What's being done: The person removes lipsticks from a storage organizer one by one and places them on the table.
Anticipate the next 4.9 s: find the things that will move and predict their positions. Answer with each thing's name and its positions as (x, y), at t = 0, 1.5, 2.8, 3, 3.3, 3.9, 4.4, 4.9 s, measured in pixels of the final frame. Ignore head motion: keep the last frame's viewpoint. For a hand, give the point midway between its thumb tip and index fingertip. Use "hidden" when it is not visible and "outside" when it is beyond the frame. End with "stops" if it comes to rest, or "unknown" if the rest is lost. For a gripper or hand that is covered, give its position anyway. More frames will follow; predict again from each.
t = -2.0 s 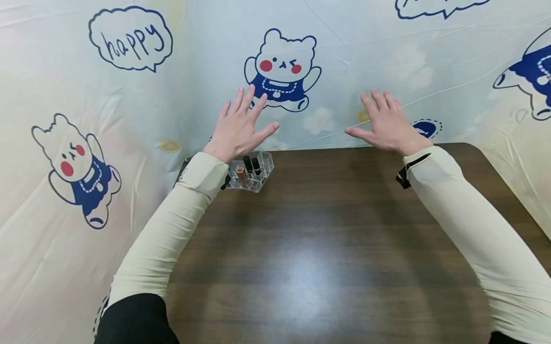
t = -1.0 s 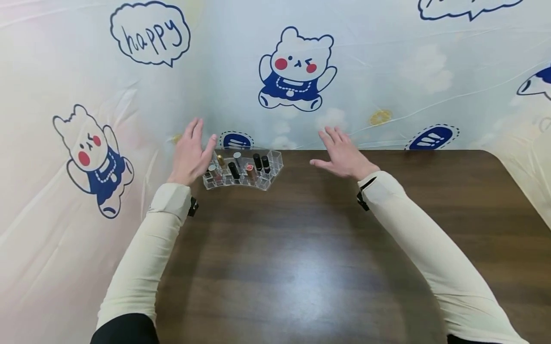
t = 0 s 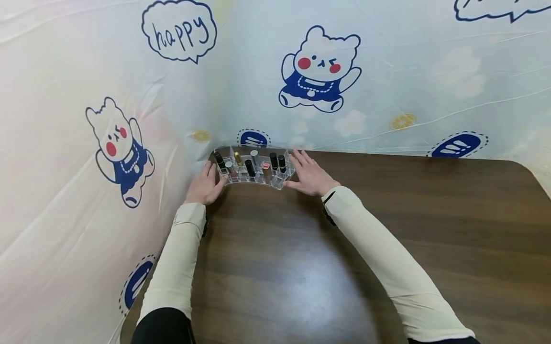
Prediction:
clear acrylic lipstick organizer: (255, 167) (259, 166) (260, 166) (261, 166) (261, 168) (271, 172) (285, 173) (298, 174)
black lipstick with a thin band: (282, 163) (282, 164) (282, 164) (282, 164) (284, 165) (295, 167) (310, 167) (321, 169)
black lipstick: (274, 161) (274, 161) (274, 161) (274, 161) (275, 162) (287, 164) (301, 165) (313, 166)
left hand: (211, 169) (217, 172) (217, 172) (217, 171) (218, 172) (227, 175) (239, 177) (243, 179)

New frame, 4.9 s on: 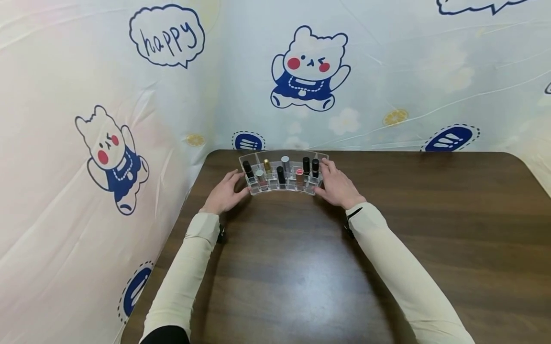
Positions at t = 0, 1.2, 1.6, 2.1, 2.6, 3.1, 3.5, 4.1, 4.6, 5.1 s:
clear acrylic lipstick organizer: (284, 173) (301, 174) (303, 174) (311, 174) (320, 174) (332, 175) (340, 175) (346, 176) (352, 178) (354, 180)
black lipstick with a thin band: (315, 168) (334, 170) (336, 170) (346, 171) (356, 170) (371, 171) (380, 172) (386, 174) (392, 176) (395, 177)
black lipstick: (307, 165) (324, 168) (327, 167) (336, 168) (346, 168) (360, 168) (368, 169) (376, 170) (381, 173) (384, 174)
left hand: (238, 181) (256, 174) (259, 176) (267, 176) unknown
right hand: (309, 175) (328, 176) (330, 176) (338, 176) (348, 176) (362, 176) (370, 177) (377, 180) (383, 183) (386, 183)

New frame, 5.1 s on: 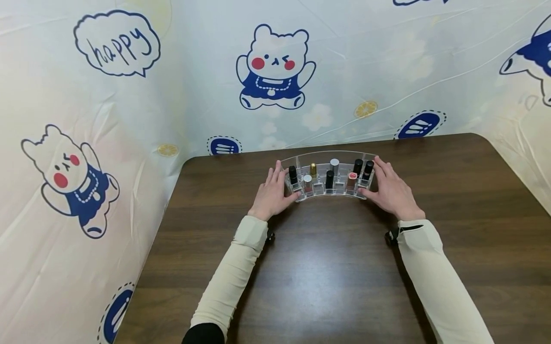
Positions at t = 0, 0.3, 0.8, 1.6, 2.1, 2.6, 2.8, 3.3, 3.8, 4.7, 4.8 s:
right hand: (360, 176) (361, 175) (360, 175) (358, 174) (360, 174) (367, 160) (368, 159) (361, 164) stops

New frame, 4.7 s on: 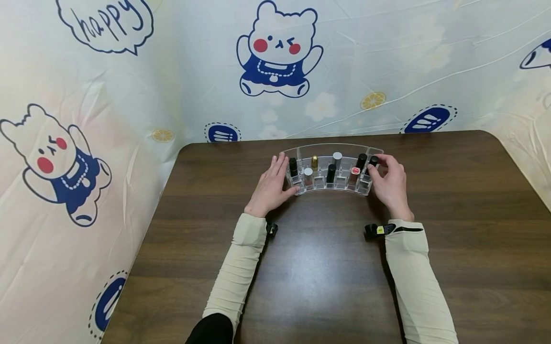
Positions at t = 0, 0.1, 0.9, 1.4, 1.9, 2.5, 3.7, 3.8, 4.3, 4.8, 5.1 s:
black lipstick with a thin band: (372, 165) (372, 166) (374, 163) (375, 163) (376, 161) (378, 161) (344, 168) (340, 170) (326, 176) (316, 181) (306, 187)
right hand: (366, 160) (366, 160) (369, 158) (370, 155) (371, 154) (373, 153) (337, 162) (333, 163) (318, 171) (308, 177) (298, 185)

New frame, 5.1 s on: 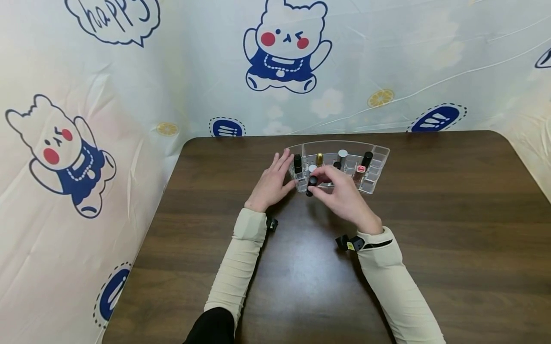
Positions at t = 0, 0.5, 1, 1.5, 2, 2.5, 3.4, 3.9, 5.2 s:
black lipstick with a thin band: (311, 185) (304, 190) (301, 194) (299, 197) stops
right hand: (303, 183) (296, 187) (291, 191) (289, 194) (288, 196) (288, 195) (288, 193) (292, 189) (363, 153)

